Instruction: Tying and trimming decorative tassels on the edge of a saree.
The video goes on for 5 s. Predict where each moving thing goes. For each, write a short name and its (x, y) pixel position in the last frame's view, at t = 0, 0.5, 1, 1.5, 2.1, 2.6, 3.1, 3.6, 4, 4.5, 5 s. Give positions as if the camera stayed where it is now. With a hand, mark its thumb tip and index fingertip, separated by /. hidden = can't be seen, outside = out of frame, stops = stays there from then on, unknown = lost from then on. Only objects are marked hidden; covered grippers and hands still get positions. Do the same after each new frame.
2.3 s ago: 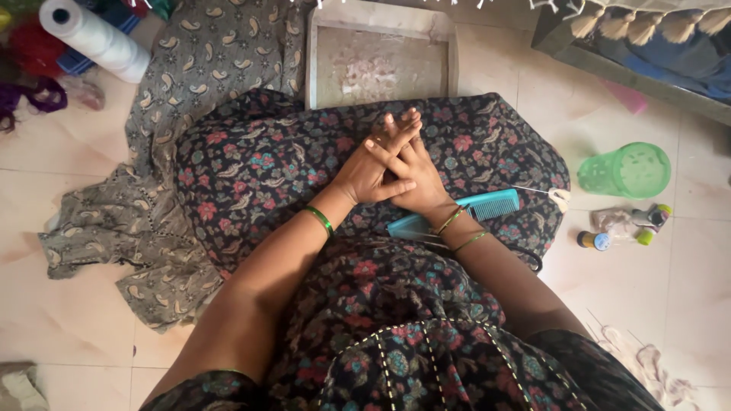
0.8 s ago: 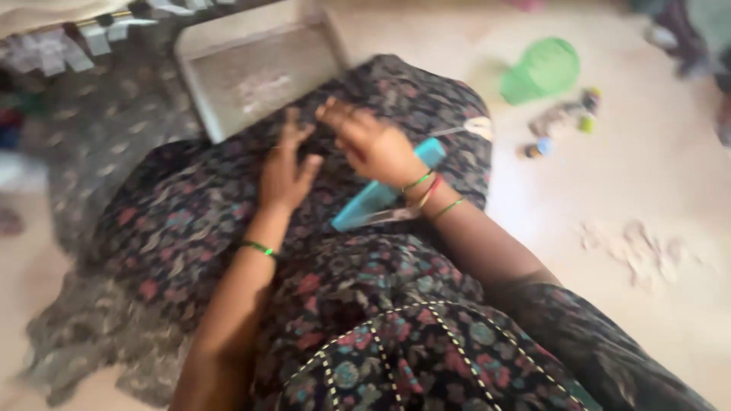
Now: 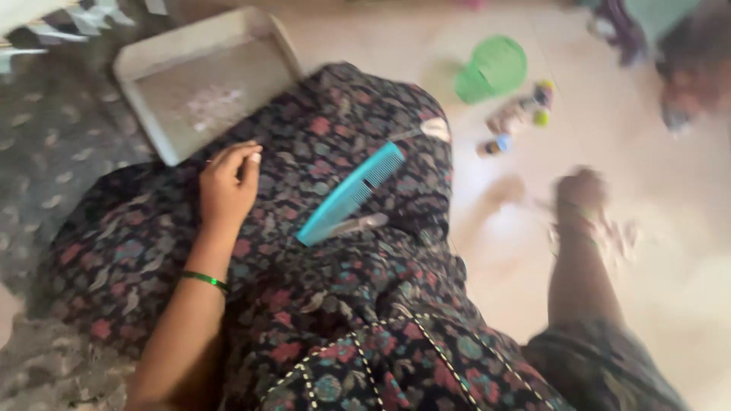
turquoise comb: (351, 193) (351, 193) (351, 193) (351, 193) (351, 193) (351, 193) (344, 221) (449, 104) (399, 104) (412, 92) (418, 111)
long pale pink thread bundle: (560, 217) (200, 177) (264, 177) hidden (177, 131) (487, 65) (360, 139) (350, 154) (333, 166) (316, 162) (311, 155)
needle with short pink thread tuft: (433, 128) (433, 128) (433, 128) (433, 128) (461, 158) (466, 184) (471, 209) (476, 234) stops
left hand: (253, 151)/(253, 147) (366, 156)/(348, 94) (266, 203)/(270, 216) (317, 86)/(322, 67) (281, 73)/(285, 62) (519, 58)/(516, 48) (330, 143)/(332, 140) (319, 173)/(325, 178) (303, 186)/(309, 191) (288, 182)/(295, 185) (270, 180)/(277, 181)
right hand: (576, 178)/(587, 177) (400, 107)/(405, 101) outside (302, 56)/(313, 35) (471, 156)/(469, 155) (450, 181)/(448, 170) (387, 195)/(376, 188) (453, 133)/(461, 127) (442, 130)/(449, 116) (430, 137)/(432, 129) (440, 147)/(442, 137)

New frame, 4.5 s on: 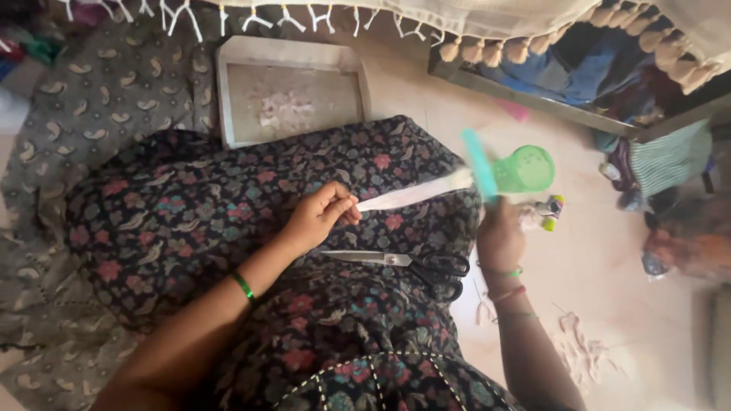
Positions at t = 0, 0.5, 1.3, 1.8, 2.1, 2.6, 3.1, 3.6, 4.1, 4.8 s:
turquoise comb: (481, 168) (479, 185) (357, 226) stops
long pale pink thread bundle: (409, 195) (402, 188) (383, 191) (544, 182) (495, 97) (425, 166) (424, 165) (425, 169) (422, 166) (421, 175)
left hand: (348, 200)/(352, 205) (337, 192)/(341, 195) (390, 202)/(393, 181) (379, 178)/(370, 174) (443, 88)/(441, 53) (425, 113)/(429, 110) (428, 140)/(432, 134) (435, 142)/(442, 133) (433, 141)/(437, 136) (430, 144)/(433, 133)
right hand: (482, 212)/(486, 205) (486, 223)/(491, 215) (394, 206)/(396, 188) outside (649, 160)/(638, 149) (467, 138)/(467, 120) (478, 140)/(460, 124) (482, 137)/(466, 125) (478, 136)/(464, 124) (458, 157)/(449, 139)

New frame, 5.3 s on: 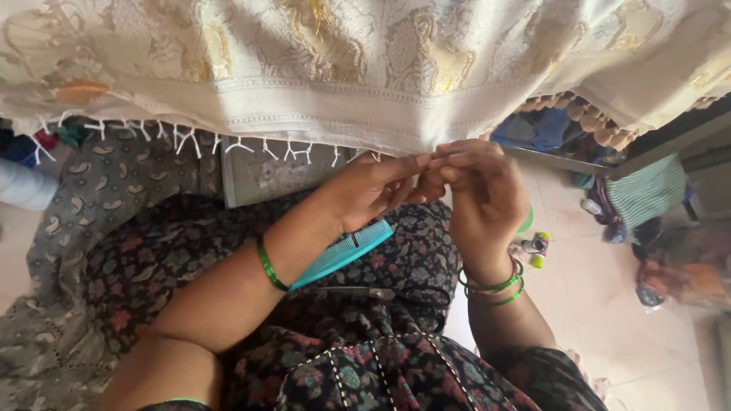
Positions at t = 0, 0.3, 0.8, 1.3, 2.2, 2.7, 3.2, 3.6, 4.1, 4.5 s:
long pale pink thread bundle: (425, 183) (428, 184) (423, 178) (432, 167) (500, 140) (538, 157) (472, 178) (386, 221) (379, 205) (399, 181)
left hand: (423, 158)/(435, 169) (426, 170)/(433, 166) (427, 167)/(434, 166) (426, 144)/(440, 160) (412, 171)/(417, 178) (404, 174)/(411, 173) (397, 173)/(404, 170) (399, 164)/(409, 170) (382, 163)/(380, 158) (406, 143)/(411, 155)

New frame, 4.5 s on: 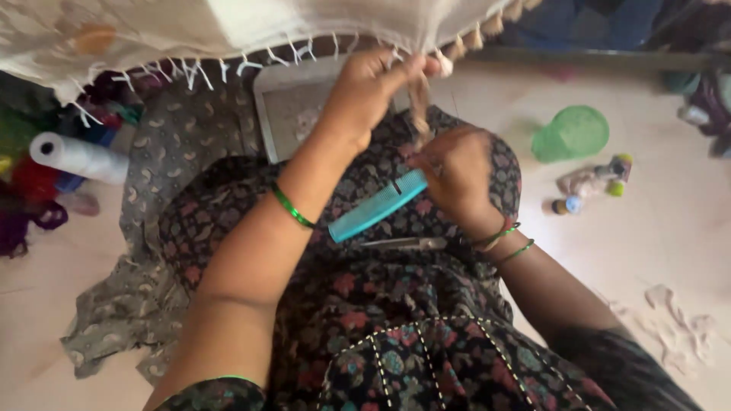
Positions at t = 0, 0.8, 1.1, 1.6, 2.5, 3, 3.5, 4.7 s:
turquoise comb: (380, 205) (483, 110) (478, 125) (484, 82) (385, 213) stops
long pale pink thread bundle: (419, 108) (408, 89) (410, 102) (405, 127) (426, 92) (429, 103) (425, 92) (415, 80)
left hand: (421, 59)/(430, 74) (418, 46)/(428, 64) (421, 62)/(428, 74) (421, 66)/(423, 75) (422, 103)/(436, 111) (437, 61)/(446, 81) (426, 103)/(424, 103) (421, 74)/(427, 75)
right hand: (420, 165)/(415, 154) (471, 116)/(457, 113) (473, 125)/(459, 122) (487, 93)/(467, 77) (437, 53)/(429, 65) (441, 93)/(426, 99) (439, 59)/(425, 76) outside

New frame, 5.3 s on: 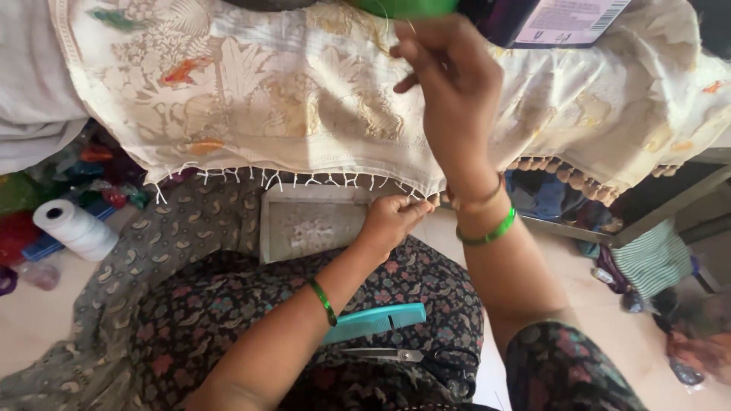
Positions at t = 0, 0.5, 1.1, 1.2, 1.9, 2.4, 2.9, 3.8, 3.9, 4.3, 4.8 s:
long pale pink thread bundle: (423, 209) (421, 214) (413, 205) (419, 206) (416, 210) (420, 213) (404, 234) (414, 194) (412, 195) (412, 204) (409, 203)
thin gold thread strand: (400, 25) (429, 224) (512, 203) (506, 204) (421, 226) (432, 228) (438, 208) (430, 201) (429, 200) (425, 197) (421, 199)
left hand: (428, 206)/(432, 210) (421, 200)/(428, 202) (413, 194)/(422, 199) (417, 195)/(426, 200) (416, 195)/(425, 198) (421, 198)/(428, 203) (428, 208)/(420, 215) (413, 194)/(410, 189) (417, 195)/(411, 194) (413, 200)/(413, 202) (412, 202)/(411, 199)
right hand: (404, 48)/(408, 44) (435, 230)/(435, 224) (635, 211)/(629, 212) (564, 206)/(559, 205) (421, 234)/(438, 226) (429, 233)/(440, 217) (443, 223)/(443, 218) (410, 172)/(413, 170) (416, 173)/(415, 163) (439, 202)/(436, 195) (434, 218)/(426, 215)

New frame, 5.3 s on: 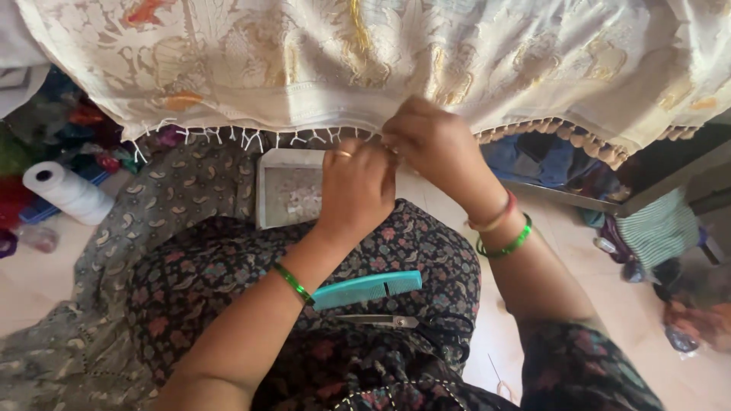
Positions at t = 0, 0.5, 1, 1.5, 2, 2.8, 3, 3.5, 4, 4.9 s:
long pale pink thread bundle: (392, 160) (391, 178) (389, 168) (391, 173) (393, 178) (385, 189) (386, 192) (396, 180) (385, 193) (396, 178)
thin gold thread strand: (409, 166) (407, 166) (406, 165) (403, 165) (401, 164) (393, 164) (395, 162) (405, 168) hidden hidden
left hand: (391, 166)/(389, 161) (395, 169)/(400, 166) (395, 167)/(395, 161) (394, 169)/(400, 158) (400, 172)/(391, 168) (382, 167)/(375, 165) (384, 161)/(375, 161) (405, 180)/(402, 175) (395, 175)/(395, 176) (392, 184)/(395, 180)
right hand: (393, 143)/(392, 137) (414, 169)/(420, 157) (419, 179)/(414, 174) (408, 146)/(401, 147) (408, 167)/(405, 165) (405, 168)/(407, 171) (404, 167)/(405, 170) (412, 171)/(416, 165) (412, 168)/(409, 154) (417, 154)/(415, 153)

